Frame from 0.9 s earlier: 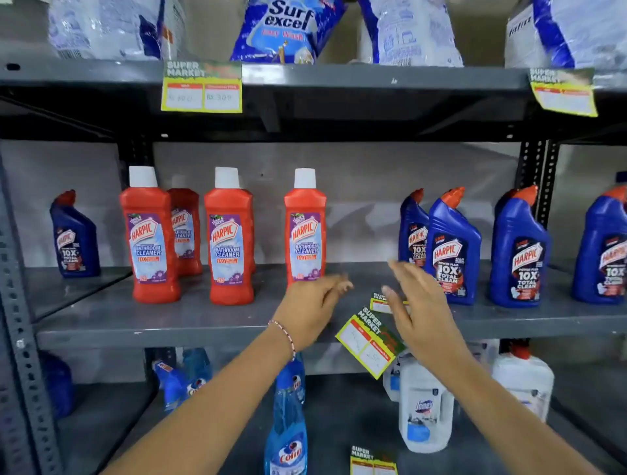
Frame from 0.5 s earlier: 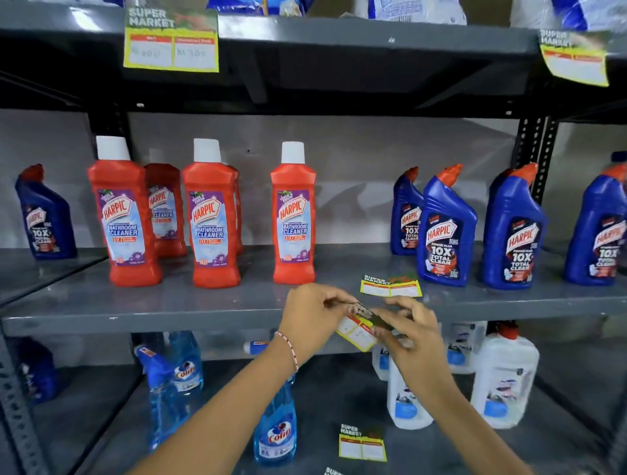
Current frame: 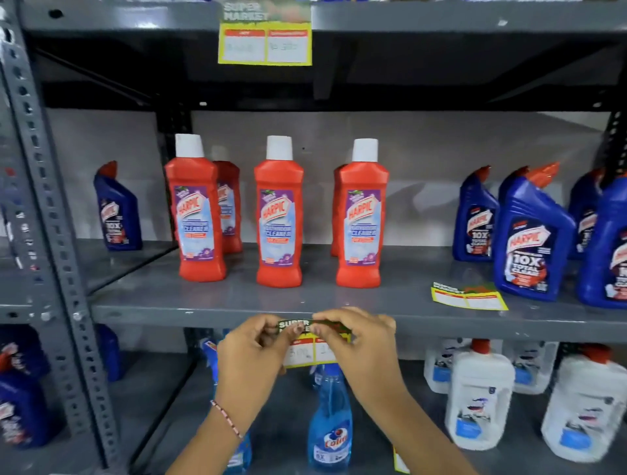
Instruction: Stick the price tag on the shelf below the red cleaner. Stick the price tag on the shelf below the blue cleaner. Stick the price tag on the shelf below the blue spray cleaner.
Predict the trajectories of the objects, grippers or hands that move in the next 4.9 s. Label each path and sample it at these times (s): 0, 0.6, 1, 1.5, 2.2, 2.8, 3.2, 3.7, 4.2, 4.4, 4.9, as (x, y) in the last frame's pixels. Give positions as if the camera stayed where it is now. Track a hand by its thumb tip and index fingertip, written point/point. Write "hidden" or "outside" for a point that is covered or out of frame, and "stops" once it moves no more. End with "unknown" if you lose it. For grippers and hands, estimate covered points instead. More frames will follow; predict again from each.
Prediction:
yellow and green price tag: (312, 345) (265, 335) (274, 336) stops
yellow and green price tag: (469, 296) (469, 296) (469, 296) (458, 296) outside outside outside outside hidden hidden hidden
left hand: (299, 326)/(290, 338) (254, 318)/(236, 330) (269, 297)/(266, 290) (444, 287)/(432, 282) (625, 331)/(615, 331) outside/(619, 327) (593, 357)/(579, 357) outside outside outside outside
right hand: (314, 324)/(314, 317) (268, 317)/(273, 313) (345, 300)/(340, 285) (469, 293)/(468, 290) outside outside outside outside outside outside outside

